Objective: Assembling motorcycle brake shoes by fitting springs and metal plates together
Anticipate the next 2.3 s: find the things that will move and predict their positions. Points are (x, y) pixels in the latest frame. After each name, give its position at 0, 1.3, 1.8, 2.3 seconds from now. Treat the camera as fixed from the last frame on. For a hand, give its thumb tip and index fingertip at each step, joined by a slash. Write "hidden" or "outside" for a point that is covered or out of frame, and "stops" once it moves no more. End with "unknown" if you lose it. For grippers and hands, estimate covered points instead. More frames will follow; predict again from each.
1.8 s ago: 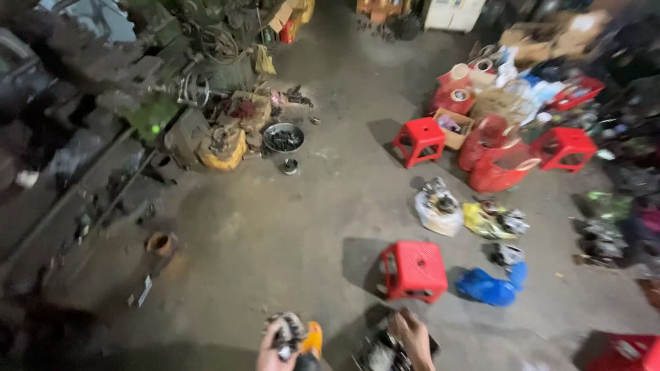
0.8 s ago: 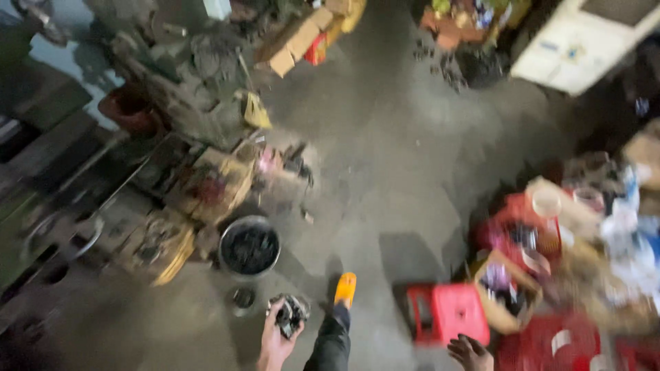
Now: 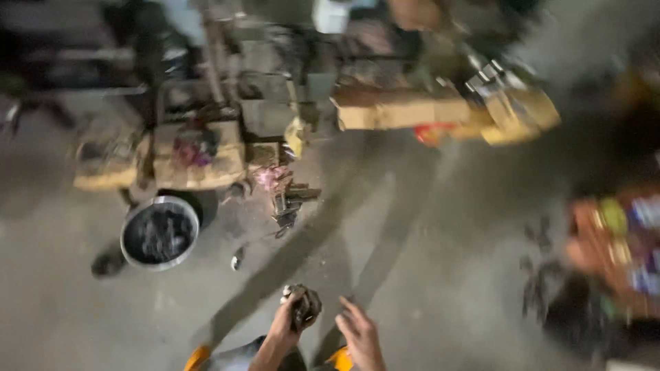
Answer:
bunch of curved brake shoes: (301, 306) (324, 215) (315, 201) (315, 201)
left hand: (296, 292)/(307, 291) (334, 211)/(324, 214) (312, 214)/(297, 216) (302, 329)/(290, 334)
right hand: (337, 317)/(342, 297) (336, 205)/(335, 210) (313, 182)/(314, 180) (306, 221)/(305, 221)

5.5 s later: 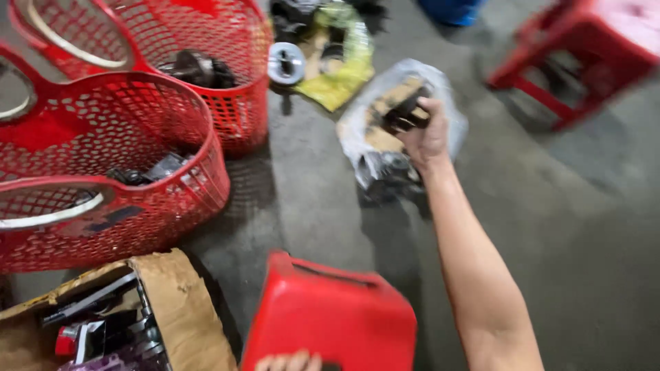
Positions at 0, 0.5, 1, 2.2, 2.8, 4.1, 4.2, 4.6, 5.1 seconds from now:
red plastic stool: (330, 317) hidden hidden outside stops
round metal brake shoe hub: (406, 110) outside outside outside outside outside outside outside outside
right hand: (425, 103)/(412, 99) outside outside outside outside outside outside outside outside

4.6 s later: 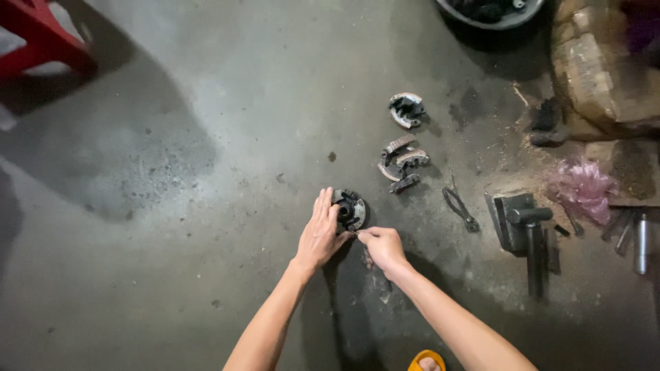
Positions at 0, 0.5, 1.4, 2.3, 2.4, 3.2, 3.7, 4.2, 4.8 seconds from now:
round metal brake shoe hub: (345, 210) (344, 206) (346, 210) (349, 199) (350, 200) (351, 196) (346, 197) (345, 200) (345, 193)
dark metal-tipped prying tool: (371, 258) (379, 248) (392, 231) (391, 225) (391, 225) (381, 233) (383, 230) (385, 227) (392, 220)
left hand: (347, 236)/(337, 208) (351, 230)/(348, 233) (341, 225)/(355, 188) (341, 226)/(345, 177) (340, 227)/(345, 179) (351, 222)/(344, 207) (349, 217)/(347, 220) (369, 221)/(334, 176) (335, 219)/(328, 171)
right hand: (361, 235)/(359, 236) (385, 230)/(386, 234) (388, 235)/(387, 228) (363, 229)/(361, 221) (364, 229)/(361, 222) (365, 221)/(362, 222) (387, 223)/(391, 228) (383, 228)/(385, 230) (367, 222)/(361, 212)

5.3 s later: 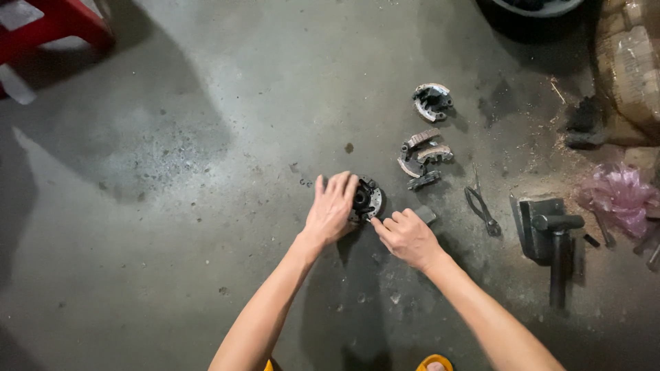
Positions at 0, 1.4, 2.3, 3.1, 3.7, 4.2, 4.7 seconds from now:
round metal brake shoe hub: (362, 199) (361, 191) (348, 186) (346, 194) (347, 198) stops
dark metal-tipped prying tool: (407, 221) (428, 225) stops
metal hammer: (559, 250) (575, 239) (394, 205) (353, 195) (358, 197) (363, 207) (360, 210)
left hand: (345, 220)/(351, 176) (366, 222)/(367, 219) (358, 210)/(337, 161) (358, 218)/(339, 163) (358, 221)/(342, 168) (356, 224)/(343, 170) (357, 232)/(347, 173)
right hand: (379, 228)/(374, 218) (543, 238)/(562, 231) (391, 226)/(401, 192) (361, 221)/(366, 195) (360, 224)/(365, 200) (362, 235)/(372, 209) (364, 239)/(371, 208)

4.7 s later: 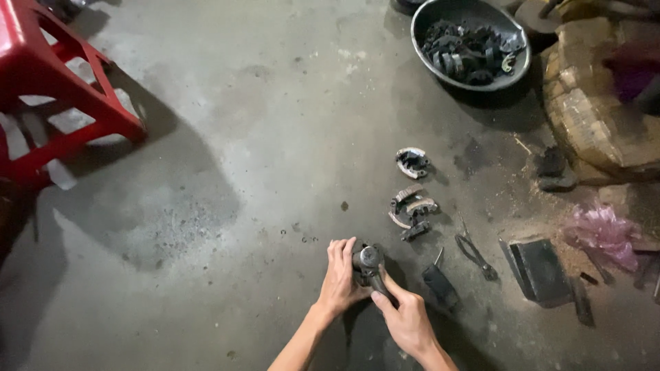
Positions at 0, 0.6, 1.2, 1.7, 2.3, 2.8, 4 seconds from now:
round metal brake shoe hub: (361, 264) (357, 252) (354, 244) (351, 250) (355, 258) (352, 254) (341, 264)
metal hammer: (374, 276) (391, 270) (392, 305) (396, 315) (396, 315) (396, 315) (390, 315)
left hand: (372, 291)/(354, 238) (347, 281)/(357, 228) (321, 245)/(319, 235) (335, 255)/(331, 251) (300, 242)/(303, 238) (354, 283)/(354, 233) (351, 293)/(329, 243)
right hand: (380, 299)/(382, 268) (388, 289)/(395, 260) (391, 301)/(393, 294) (370, 246)/(375, 242) (337, 233)/(337, 229) (383, 255)/(383, 251) (404, 337)/(402, 312)

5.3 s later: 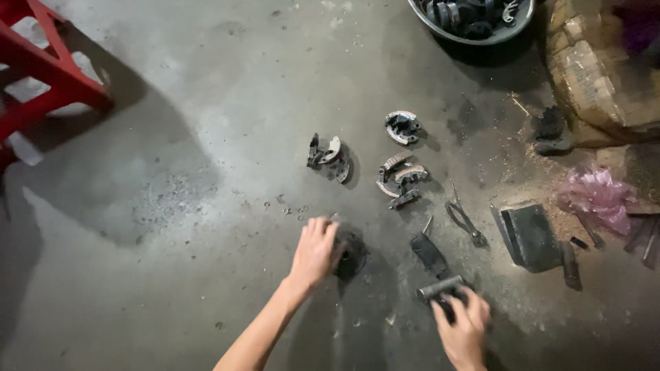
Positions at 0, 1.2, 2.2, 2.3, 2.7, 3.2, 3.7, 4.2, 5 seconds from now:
round metal brake shoe hub: (345, 255) (336, 236) (338, 233) (338, 232) (338, 238) stops
single curved brake shoe: hidden hidden hidden hidden (387, 182) (360, 258) (354, 263) (350, 263) (355, 266)
left hand: (341, 245)/(338, 223) (334, 245)/(334, 237) (334, 244)/(335, 235) (333, 243)/(335, 230) (332, 240)/(338, 230) (332, 242)/(338, 232) stops
right hand: (436, 308)/(444, 299) (346, 262)/(346, 243) (348, 254)/(353, 249) (350, 252)/(351, 248) (385, 190)/(387, 176) (359, 270)/(354, 243) (353, 270)/(352, 242) (349, 272)/(350, 242) (356, 278)/(360, 261)

